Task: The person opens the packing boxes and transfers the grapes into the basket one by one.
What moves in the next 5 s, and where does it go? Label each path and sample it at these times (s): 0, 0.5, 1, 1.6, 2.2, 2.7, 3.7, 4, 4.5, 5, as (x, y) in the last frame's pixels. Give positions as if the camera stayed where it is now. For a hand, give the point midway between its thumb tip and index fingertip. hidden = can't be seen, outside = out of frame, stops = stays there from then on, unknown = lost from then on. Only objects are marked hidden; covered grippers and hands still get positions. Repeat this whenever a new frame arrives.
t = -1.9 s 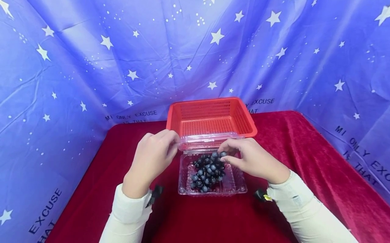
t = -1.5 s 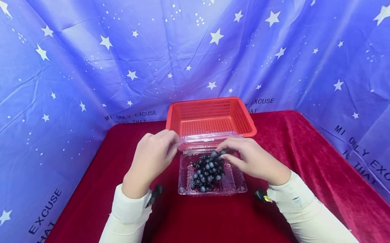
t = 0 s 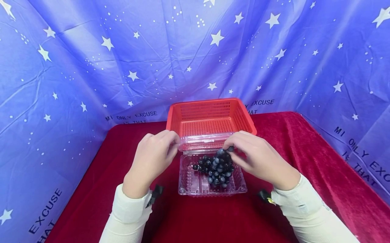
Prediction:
large bunch of dark blue grapes: (221, 169) (226, 165) (231, 161) (235, 157) (244, 149) (250, 137) (243, 117) (234, 112) (233, 115) (228, 120)
right hand: (233, 151) (237, 148) (243, 143) (251, 135) (266, 123) (268, 106) (254, 87) (251, 83) (245, 87) (239, 100)

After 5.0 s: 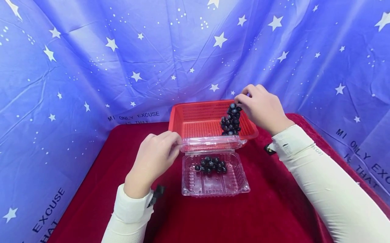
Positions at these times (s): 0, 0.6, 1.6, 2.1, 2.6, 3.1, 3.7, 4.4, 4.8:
large bunch of dark blue grapes: (232, 122) (228, 127) (219, 128) (208, 131) stops
right hand: (242, 101) (236, 114) (239, 128) (239, 130) (241, 129) (243, 131) (244, 134) (252, 147) (248, 153)

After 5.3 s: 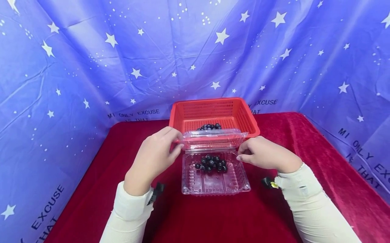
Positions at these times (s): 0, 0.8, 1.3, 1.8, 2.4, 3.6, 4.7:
right hand: (244, 160) (235, 164) (232, 165) (233, 171) (231, 168) (230, 173) (230, 175)

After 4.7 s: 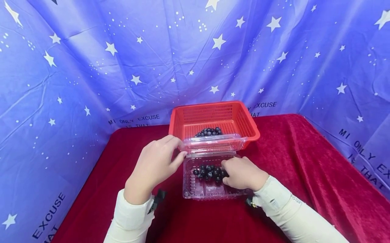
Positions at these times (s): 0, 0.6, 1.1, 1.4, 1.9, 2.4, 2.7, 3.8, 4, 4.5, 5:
small bunch of black grapes: (210, 173) (211, 178) (211, 178) (210, 180) (210, 180) (210, 180) (209, 182) (210, 185) (211, 186) (214, 186) (217, 184)
right hand: (231, 178) (232, 178) (234, 177) (234, 174) (219, 177) (206, 179) (207, 181) (208, 178) (210, 177) (216, 176) (220, 173)

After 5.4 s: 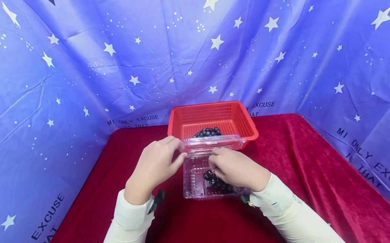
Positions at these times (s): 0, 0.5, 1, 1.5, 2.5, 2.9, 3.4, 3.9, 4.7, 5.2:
small bunch of black grapes: (218, 182) (218, 178) (219, 174) (224, 172) (231, 169) (234, 166) (240, 163) (246, 159) (253, 154) (255, 150)
right hand: (221, 171) (225, 166) (228, 162) (233, 159) (241, 155) (245, 153) (252, 150) (259, 146) (267, 141) (270, 137)

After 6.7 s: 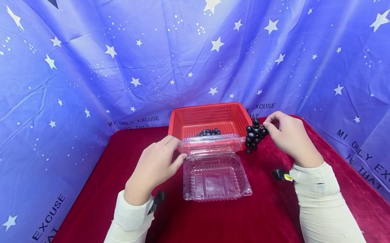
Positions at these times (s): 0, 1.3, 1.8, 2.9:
small bunch of black grapes: (255, 135) (249, 126) stops

